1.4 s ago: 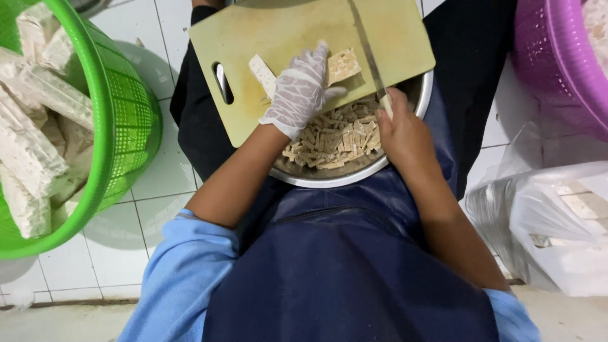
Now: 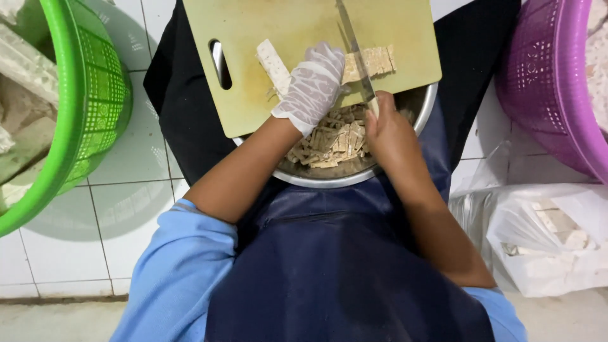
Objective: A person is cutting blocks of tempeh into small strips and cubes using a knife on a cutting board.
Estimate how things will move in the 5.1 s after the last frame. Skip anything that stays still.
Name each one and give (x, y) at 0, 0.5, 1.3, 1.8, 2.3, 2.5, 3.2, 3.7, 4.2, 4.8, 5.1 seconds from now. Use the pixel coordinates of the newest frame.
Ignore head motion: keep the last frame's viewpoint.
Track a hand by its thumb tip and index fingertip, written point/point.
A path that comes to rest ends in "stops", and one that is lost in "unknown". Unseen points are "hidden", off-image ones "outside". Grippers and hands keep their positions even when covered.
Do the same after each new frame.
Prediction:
kitchen knife with a pale handle: (357, 55) (349, 56) (340, 64) (332, 63) (325, 67) (333, 61) (320, 65) (323, 68) (311, 67) (405, 54) (394, 91)
beige stack of tempeh slices: (359, 65) (351, 68) (358, 67) (356, 66) (355, 70) (356, 66) (356, 66) (358, 67) (357, 68) (360, 64) (364, 92)
left hand: (348, 85)/(328, 59) (330, 67)/(310, 55) (324, 70)/(304, 74) (323, 71)/(305, 71) (316, 73)/(301, 75) (313, 74)/(299, 77) (311, 72)/(298, 74) (310, 69)/(300, 71) (321, 74)/(307, 84) (359, 78)/(335, 36) (366, 120)/(365, 89)
right hand: (369, 113)/(375, 98) (365, 113)/(371, 94) (352, 111)/(359, 96) (345, 111)/(352, 97) (336, 113)/(346, 96) (343, 116)/(348, 99) (334, 122)/(338, 104) (331, 121)/(335, 107) (324, 120)/(329, 109) (416, 112)/(420, 94) (418, 136)/(417, 114)

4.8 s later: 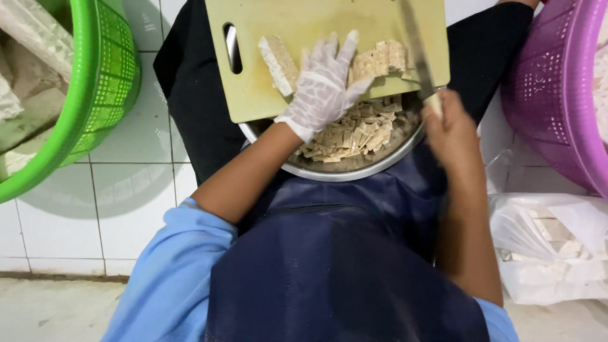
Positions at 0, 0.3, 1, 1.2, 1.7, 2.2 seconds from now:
kitchen knife with a pale handle: (419, 55) (405, 91) (347, 97) (342, 98) (345, 95) (338, 74)
beige stack of tempeh slices: (372, 63) (374, 91) (330, 144) stops
white-edged tempeh block: (279, 65) (279, 65) (294, 65) (296, 67) (315, 69) (311, 67)
left hand: (372, 75)/(352, 32) (375, 117)/(377, 86) (308, 69)/(268, 30) (313, 68)/(278, 35) (317, 64)/(302, 36) (313, 65)/(301, 40)
right hand: (425, 112)/(431, 96) (425, 137)/(425, 116) (376, 139)/(375, 120) (367, 138)/(367, 118) (360, 133)/(362, 113) (355, 127)/(363, 107)

